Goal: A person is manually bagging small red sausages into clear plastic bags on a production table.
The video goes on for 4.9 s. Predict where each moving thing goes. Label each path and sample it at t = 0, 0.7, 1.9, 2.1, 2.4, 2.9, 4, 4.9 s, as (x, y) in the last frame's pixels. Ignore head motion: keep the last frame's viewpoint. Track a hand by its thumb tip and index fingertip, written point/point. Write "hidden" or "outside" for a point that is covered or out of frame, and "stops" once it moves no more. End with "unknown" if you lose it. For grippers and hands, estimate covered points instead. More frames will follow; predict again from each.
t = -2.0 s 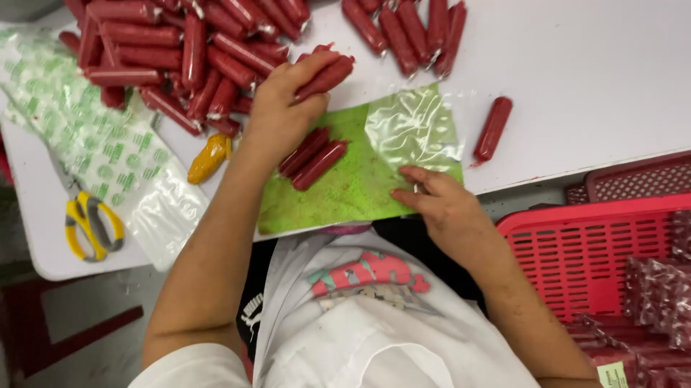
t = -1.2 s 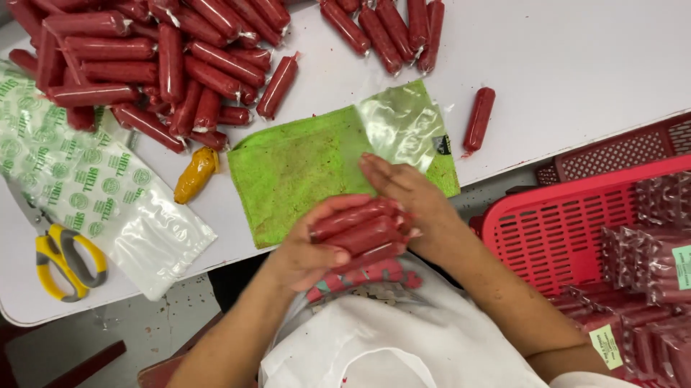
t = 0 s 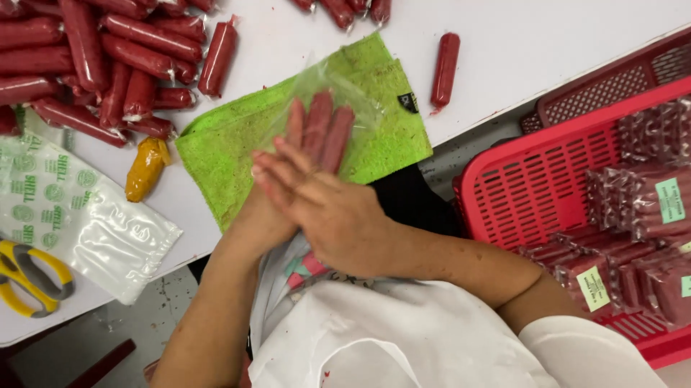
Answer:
clear plastic bag: (318, 124) (292, 121) (271, 147) (281, 142) (295, 132) (294, 130) (317, 137) (301, 143)
bunch of red sausages: (322, 135) (307, 104) (286, 125) (298, 122) (305, 119) (305, 113) (312, 101) (318, 117)
single red sausage: (445, 70) (445, 70) (215, 223) (226, 214) (308, 126) (306, 114) (314, 100) hidden
left hand: (310, 192)/(291, 112) (300, 136)/(297, 116) (226, 243)/(204, 214) (231, 226)/(219, 204) (302, 142)/(296, 127) (294, 143)/(298, 145) (285, 196)/(280, 193) (282, 201)/(209, 156)
right hand: (321, 208)/(262, 173) (348, 102)/(338, 85) (360, 127)/(327, 50) (350, 115)/(323, 65) (343, 119)/(323, 69) (306, 81)/(276, 38) (300, 140)/(268, 134) (304, 165)/(272, 107)

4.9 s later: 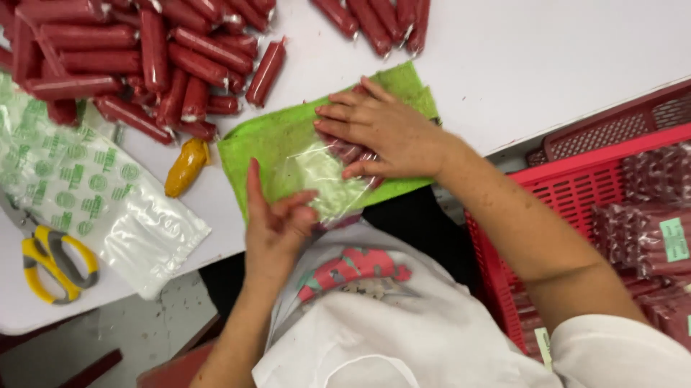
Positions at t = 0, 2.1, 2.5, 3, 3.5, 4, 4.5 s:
clear plastic bag: (337, 160) (353, 147) (353, 147) (356, 145) (358, 143) (354, 138) (366, 142)
bunch of red sausages: (354, 138) (380, 143) (380, 143) (383, 140) (385, 138) (385, 135) (392, 149)
single red sausage: hidden (377, 138) (377, 138) (383, 139) (386, 137) (384, 135) (393, 148)
pale green paper label: hidden hidden (339, 74) (343, 146) (378, 134) (375, 133) (389, 147)
left hand: (315, 211)/(251, 166) (249, 167)/(226, 143) (318, 89)/(312, 89) (339, 154)/(330, 158) (313, 174)/(312, 156) (244, 156)/(245, 146) (317, 190)/(316, 191)

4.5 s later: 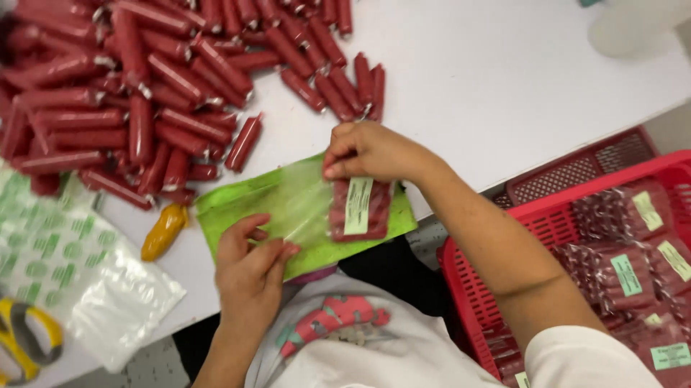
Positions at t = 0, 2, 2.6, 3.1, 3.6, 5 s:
clear plastic bag: hidden hidden hidden (127, 297) (241, 284) (459, 136)
bunch of red sausages: (354, 91) (354, 91) (354, 91) (354, 91) (354, 91) (390, 130)

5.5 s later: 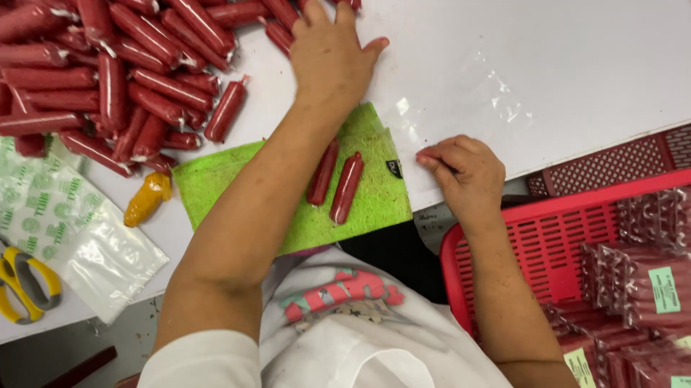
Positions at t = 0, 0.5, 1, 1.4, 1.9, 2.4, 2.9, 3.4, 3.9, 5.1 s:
clear plastic bag: (459, 113) (465, 107) (470, 109) (459, 105) (338, 136) (355, 142) (351, 144) (329, 155) (275, 170) (274, 186)
bunch of red sausages: (335, 180) (342, 166) (291, 152) (340, 162) (339, 220) (327, 197) (324, 195) (327, 183) (309, 154) (295, 166)
single red sausage: (226, 110) (226, 110) (226, 110) (226, 110) (226, 110) (226, 110) (226, 110) (226, 110) (226, 110) (229, 96)
left hand: (386, 40)/(343, 10) (359, 161)/(352, 107) (295, 170)/(291, 129) (341, 192)/(355, 157) (316, 261)/(322, 186) (323, 219)/(307, 170) (328, 210)/(313, 178) (323, 227)/(312, 163) (308, 221)/(304, 171) (236, 131)/(224, 99)
right hand: (418, 156)/(422, 156) (440, 157)/(413, 150) (430, 148)/(420, 147) (430, 172)/(421, 132) (332, 169)/(324, 157) (359, 214)/(307, 169) (346, 205)/(302, 171) (302, 211)/(270, 171) (275, 259)/(243, 254) (312, 154)/(305, 132)

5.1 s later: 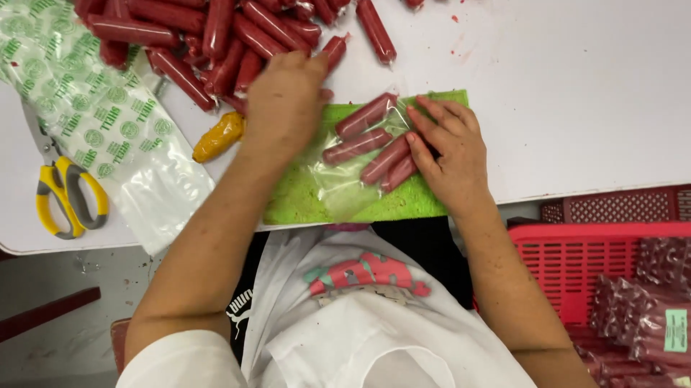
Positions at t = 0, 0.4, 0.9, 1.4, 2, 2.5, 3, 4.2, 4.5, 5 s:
clear plastic bag: (362, 156) (356, 154) (384, 139) (391, 133) (396, 158) (390, 153) (386, 149) (375, 153) (384, 153) (395, 149)
bunch of red sausages: (376, 142) (374, 141) (396, 129) (403, 117) (400, 143) (393, 135) (387, 135) (404, 154) (412, 156) (414, 150)
single red sausage: (327, 58) (269, 209) (388, 134) (404, 118) (401, 144) (393, 134) (388, 136) (402, 156) (409, 160) (412, 156)
left hand: (328, 95)/(324, 60) (259, 226)/(256, 201) (375, 172)/(377, 137) (358, 170)/(338, 181) (361, 216)/(351, 213) (359, 224)/(350, 223) (380, 200)/(390, 172) (346, 202)/(301, 146) (338, 192)/(303, 125) (403, 175)/(355, 96)
right hand: (410, 133)/(408, 109) (411, 139)/(406, 101) (450, 109)/(435, 58) (435, 127)/(449, 64) (396, 202)/(384, 178) (354, 176)/(347, 162) (414, 208)/(407, 199) (402, 143)/(392, 106) (389, 206)/(404, 123) (379, 203)/(398, 123)

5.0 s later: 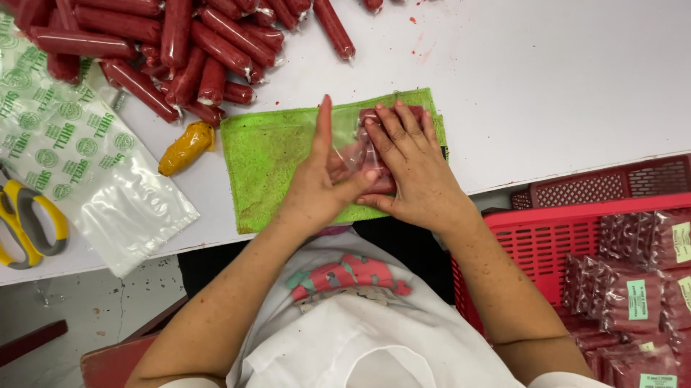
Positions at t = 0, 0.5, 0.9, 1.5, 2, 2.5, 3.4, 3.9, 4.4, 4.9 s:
clear plastic bag: (367, 149) (364, 148) (367, 154) (367, 154) (367, 154) (369, 150) (370, 154) (366, 172) (373, 150) (349, 152)
bunch of red sausages: (385, 149) (389, 152) (393, 156) (393, 156) (393, 156) (396, 152) (394, 153) (379, 160) (384, 169) (351, 152)
pale green paper label: hidden hidden hidden hidden outside (269, 108) (399, 142) (400, 166) hidden hidden
left hand: (376, 172)/(323, 98) (319, 178)/(264, 98) (302, 218)/(295, 173) (282, 173)/(271, 154) (285, 170)/(269, 142) (264, 120)/(258, 111) (308, 152)/(331, 150) (362, 257)/(323, 119) (398, 179)/(368, 121) (356, 171)/(362, 135)
right hand: (355, 203)/(367, 122) (355, 200)/(385, 119) (449, 50)/(454, 12) outside outside (394, 203)/(404, 85) (405, 93)/(386, 77) (443, 139)/(437, 131) (442, 144)/(464, 98) (394, 167)/(443, 80)

